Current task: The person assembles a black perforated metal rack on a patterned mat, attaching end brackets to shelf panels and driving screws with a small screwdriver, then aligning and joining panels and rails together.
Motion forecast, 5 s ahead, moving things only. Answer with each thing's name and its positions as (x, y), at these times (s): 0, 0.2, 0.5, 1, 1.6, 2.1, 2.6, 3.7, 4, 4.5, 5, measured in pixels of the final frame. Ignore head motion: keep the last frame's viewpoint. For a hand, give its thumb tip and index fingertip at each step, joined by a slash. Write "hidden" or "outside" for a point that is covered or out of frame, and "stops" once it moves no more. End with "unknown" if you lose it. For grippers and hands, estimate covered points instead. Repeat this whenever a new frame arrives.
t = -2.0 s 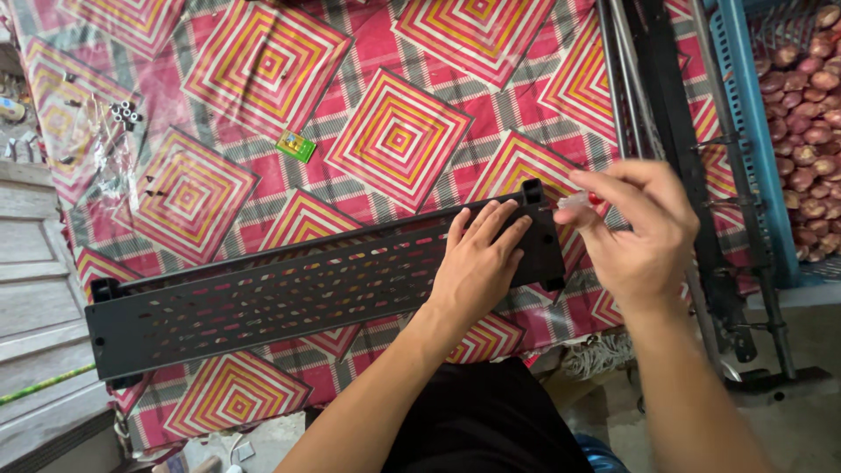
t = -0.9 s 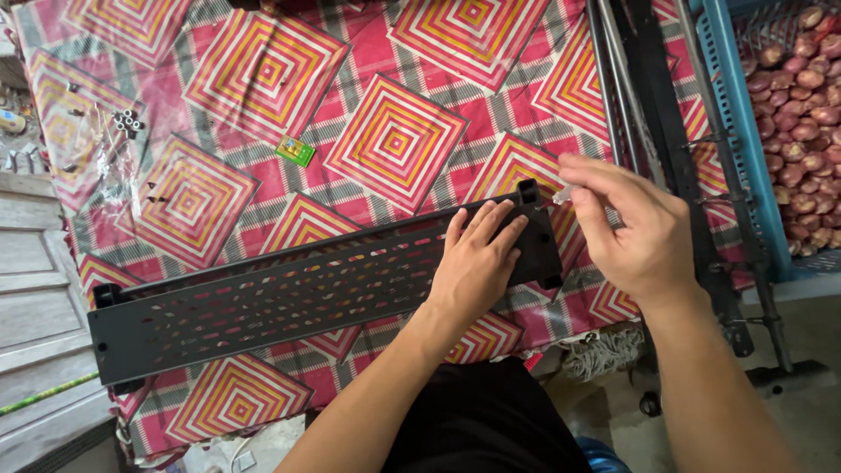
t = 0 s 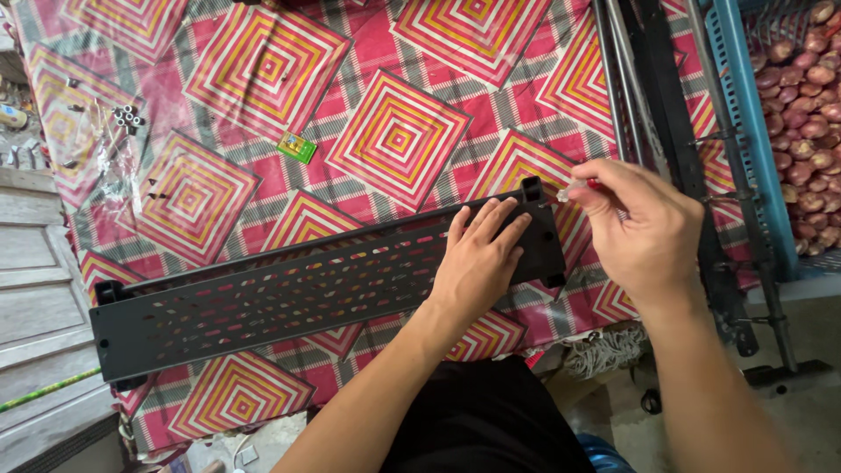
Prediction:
black perforated shelf panel: (326, 289) (326, 289) (326, 290) (328, 291) hidden hidden (327, 291) (323, 291) (322, 291) (317, 291) (265, 296)
right hand: (567, 181)/(581, 163) (570, 188)/(575, 167) (562, 190)/(577, 171) (563, 196)/(574, 170) (583, 184)/(589, 161) (570, 192)/(572, 163) (590, 189)/(592, 161) (577, 188)/(582, 171) (540, 206)/(549, 201) (363, 193)/(368, 182) (149, 189)/(154, 179)

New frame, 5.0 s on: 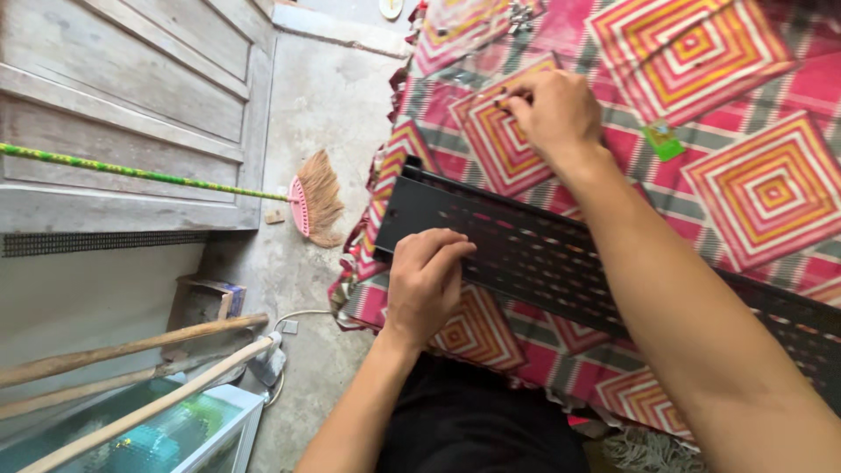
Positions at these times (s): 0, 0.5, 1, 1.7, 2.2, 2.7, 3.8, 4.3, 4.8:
black perforated shelf panel: (615, 279) (596, 287) (598, 296) (594, 303) (600, 290) (596, 292) (717, 282) outside outside
black rail with two end brackets: (578, 225) (578, 225) (578, 225) (578, 225) (578, 225) (578, 225) (578, 225) (605, 241) (593, 237)
left hand: (456, 258)/(467, 244) (370, 242)/(372, 200) (379, 245)/(376, 209) (377, 224)/(400, 214) (375, 209)/(392, 209) (366, 203)/(388, 197) (524, 66)/(547, 71) (667, 292)/(690, 261) (631, 260)/(653, 247)
right hand: (506, 97)/(512, 89) (453, 294)/(460, 190) (457, 299)/(460, 196) (457, 308)/(478, 207) (836, 396)/outside (830, 416)/outside outside outside outside

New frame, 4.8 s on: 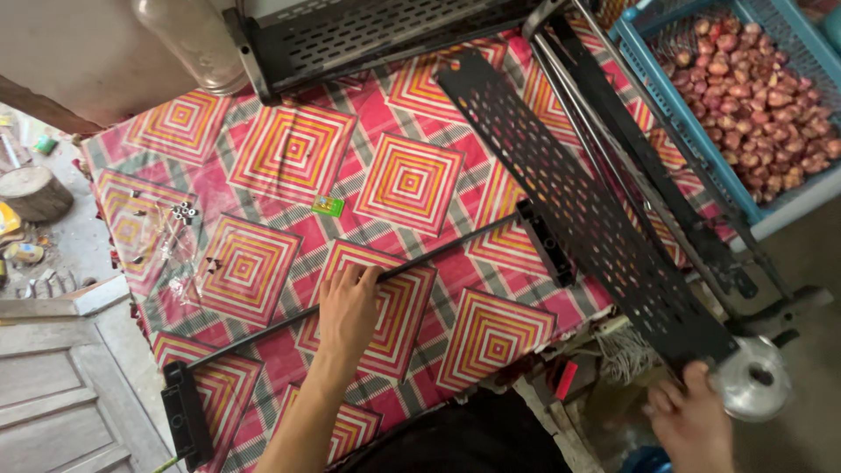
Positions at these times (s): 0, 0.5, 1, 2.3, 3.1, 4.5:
small clear screwdriver with red cap: (634, 409) (619, 437) hidden hidden hidden hidden
black perforated shelf panel: (581, 213) (563, 198) (552, 189) stops
black rail with two end brackets: (357, 288) (356, 288) (354, 292) (341, 287) (350, 279) (286, 286)
left hand: (374, 287)/(378, 268) (372, 293)/(377, 270) (362, 301)/(360, 279) (328, 300)/(330, 286) (190, 391)/(136, 388) outside/(177, 470)
right hand: (695, 360)/(691, 371) (644, 344)/(636, 353) (547, 287)/(568, 268) (536, 257)/(559, 246) (540, 246)/(567, 240) (423, 143)/(430, 121)

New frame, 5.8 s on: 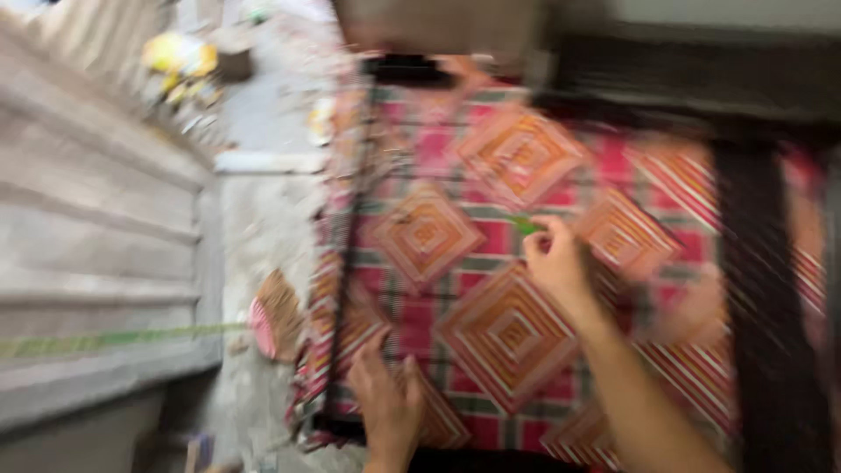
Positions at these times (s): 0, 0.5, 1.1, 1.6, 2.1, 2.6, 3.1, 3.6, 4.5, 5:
small clear screwdriver with red cap: hidden hidden hidden hidden hidden hidden (579, 280) (635, 180) (666, 232) (662, 372)
black perforated shelf panel: (769, 302) (773, 331) (679, 340) (443, 280) (384, 258) (380, 252) (362, 232) stops
black perforated shelf with brackets and rail: (696, 79) (696, 79) (696, 79) (696, 79) (696, 79) (696, 79) (696, 79) (696, 79) (724, 107) (653, 276)
left hand: (415, 361)/(386, 335) (618, 379)/(606, 346) (652, 415)/(652, 397) (402, 288)/(407, 283) (343, 248)/(347, 246) (342, 256)/(338, 252) (438, 286)/(436, 261) (569, 243)/(563, 229) (520, 238)/(508, 223) (495, 336)/(492, 331)
right hand: (534, 230)/(538, 217) (715, 366)/(806, 340) (668, 424)/(713, 373) (472, 288)/(466, 273) (403, 263)/(412, 251) (395, 259)/(406, 246) (582, 194)/(573, 208) (676, 85)/(654, 109) (680, 169)/(686, 173) (656, 305)/(662, 308)

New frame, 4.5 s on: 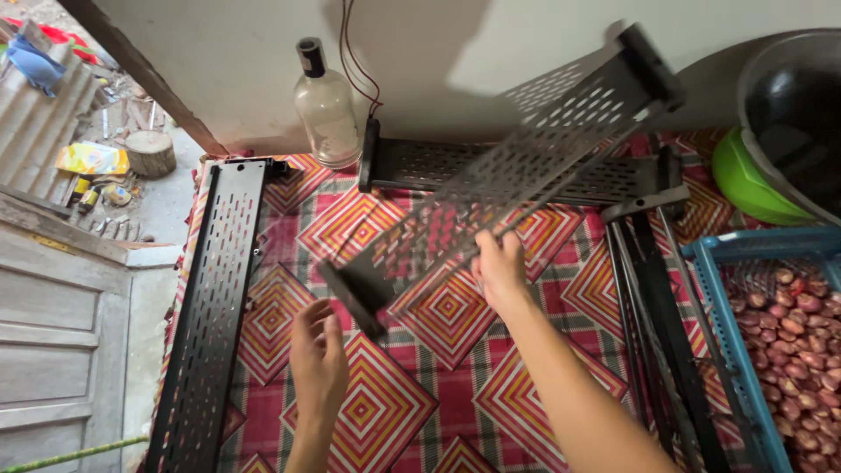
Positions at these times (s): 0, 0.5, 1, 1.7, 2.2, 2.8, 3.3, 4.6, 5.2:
small clear screwdriver with red cap: (481, 292) (504, 426) outside hidden hidden outside hidden hidden hidden
black perforated shelf with brackets and rail: (499, 184) (479, 332) (459, 395) (457, 402) (457, 407) (440, 434) (444, 447) (438, 404) (399, 396)
left hand: (332, 317)/(327, 304) (345, 415)/(348, 410) outside outside outside outside outside outside outside
right hand: (481, 236)/(486, 239) (491, 360)/(496, 362) (478, 413)/(481, 415) (475, 454)/(495, 439) (437, 471)/(443, 448) outside outside outside/(469, 464) outside/(280, 450)

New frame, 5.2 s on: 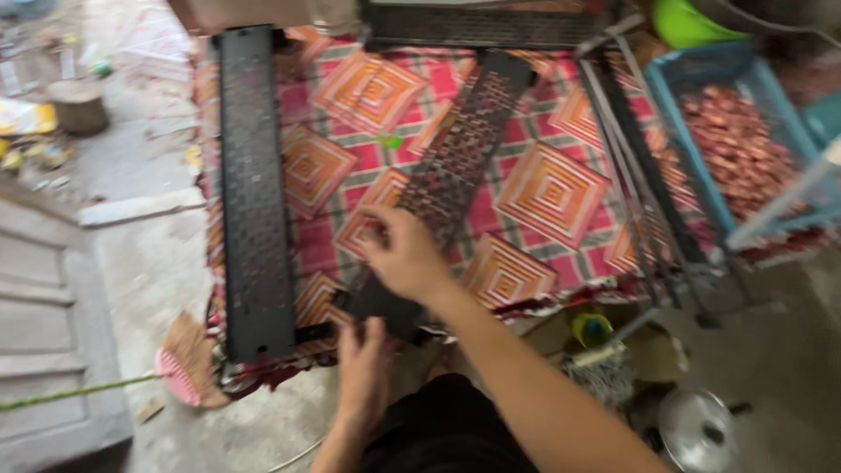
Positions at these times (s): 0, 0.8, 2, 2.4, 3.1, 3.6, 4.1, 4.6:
small clear screwdriver with red cap: hidden (364, 247) (333, 274) (327, 273) (318, 278) (314, 276) (317, 273) (321, 261)
black perforated shelf with brackets and rail: (444, 184) (435, 173) (418, 183) (410, 182) (409, 180) (412, 179) (411, 180) (404, 179)
left hand: (373, 319)/(372, 304) (351, 311)/(339, 292) (350, 305)/(333, 288) (351, 305)/(330, 284) (347, 303)/(329, 284) (345, 302)/(328, 284) (344, 302)/(327, 282) (337, 296)/(317, 276)
right hand: (364, 243)/(362, 215) (365, 242)/(367, 217) (341, 270)/(339, 247) (328, 264)/(333, 242) (324, 287)/(312, 257) (321, 273)/(308, 252) (329, 265)/(308, 250) (334, 254)/(332, 232)

